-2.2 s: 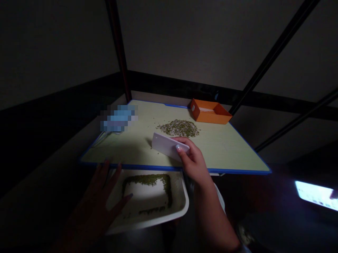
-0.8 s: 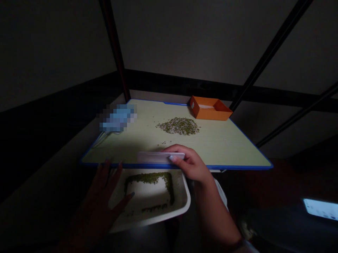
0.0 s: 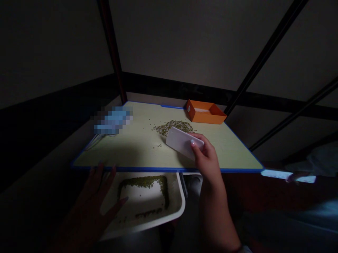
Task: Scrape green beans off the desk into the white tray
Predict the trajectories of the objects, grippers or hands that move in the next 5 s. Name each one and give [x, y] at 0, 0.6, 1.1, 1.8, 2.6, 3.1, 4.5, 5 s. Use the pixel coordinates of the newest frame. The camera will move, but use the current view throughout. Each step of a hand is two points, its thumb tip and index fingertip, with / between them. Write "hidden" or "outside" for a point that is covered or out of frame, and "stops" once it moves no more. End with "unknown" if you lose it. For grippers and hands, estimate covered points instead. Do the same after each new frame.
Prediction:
white plastic scraper: [184, 143] [180, 142] [175, 146] [180, 148] [174, 155] [182, 149] [176, 146] [175, 146]
right hand: [191, 141]/[188, 137] [187, 141]/[184, 139] [181, 144]/[179, 141] [187, 146]/[184, 143] [182, 152]/[177, 149] [192, 148]/[188, 144] [183, 145]/[181, 142] [182, 144]/[179, 142]

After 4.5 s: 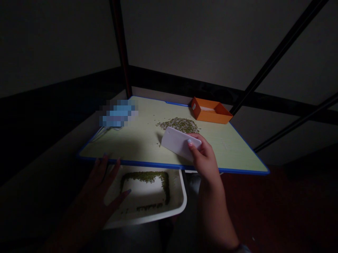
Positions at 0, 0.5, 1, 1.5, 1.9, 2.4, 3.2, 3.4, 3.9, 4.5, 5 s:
white plastic scraper: [181, 143] [179, 142] [178, 142] [181, 144] [175, 145] [167, 155] [179, 141] [174, 143] [178, 139] [170, 139] [163, 142]
right hand: [188, 142]/[185, 139] [187, 141]/[184, 138] [186, 141]/[183, 139] [188, 143]/[185, 140] [183, 143]/[180, 140] [177, 154]/[169, 149] [187, 140]/[184, 137] [181, 142]/[178, 138] [185, 138]/[182, 135] [176, 139]/[173, 136] [170, 143]/[164, 139]

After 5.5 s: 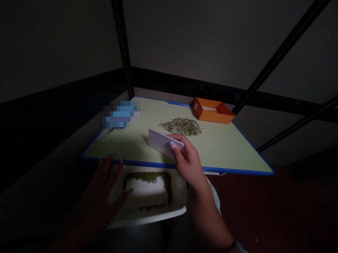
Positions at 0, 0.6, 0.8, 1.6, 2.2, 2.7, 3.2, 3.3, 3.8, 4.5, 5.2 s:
white plastic scraper: [165, 143] [171, 142] [170, 142] [160, 146] [157, 146] [158, 155] [193, 137] [200, 137] [192, 139] [191, 140] [189, 141]
right hand: [172, 145]/[167, 140] [177, 142]/[174, 139] [176, 141]/[173, 139] [168, 147]/[163, 148] [166, 148]/[160, 147] [167, 156]/[161, 156] [200, 138]/[197, 136] [205, 136]/[203, 135] [199, 138]/[196, 137] [196, 138]/[194, 137] [196, 141]/[193, 139]

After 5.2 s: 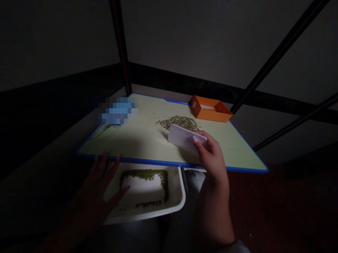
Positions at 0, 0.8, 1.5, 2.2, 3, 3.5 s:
white plastic scraper: [186, 139] [188, 140] [189, 140] [186, 138] [186, 141] [179, 148]
right hand: [193, 138]/[190, 137] [194, 139]/[192, 138] [195, 138]/[192, 137] [192, 136]/[190, 135] [193, 139]/[190, 138] [188, 146]/[183, 144]

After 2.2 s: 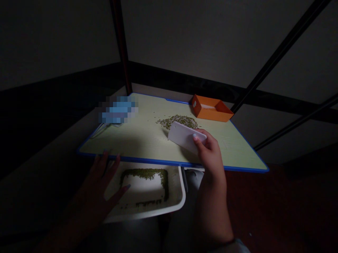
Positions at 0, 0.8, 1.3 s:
white plastic scraper: [186, 137] [187, 140] [179, 148]
right hand: [192, 135]/[190, 135] [193, 139]/[191, 138] [188, 145]/[183, 143]

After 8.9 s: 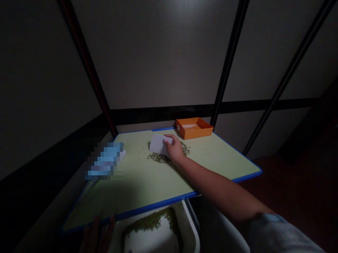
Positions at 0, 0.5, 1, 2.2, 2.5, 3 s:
white plastic scraper: [161, 145] [158, 150] [155, 157] [181, 157] [191, 163] [190, 163]
pile of green beans: [165, 155] [163, 162] [159, 171] [163, 164] stops
right hand: [165, 140]/[164, 136] [163, 144]/[162, 141] [159, 150]/[158, 148] [187, 149]/[187, 144] [197, 155]/[197, 151] [196, 155]/[195, 152]

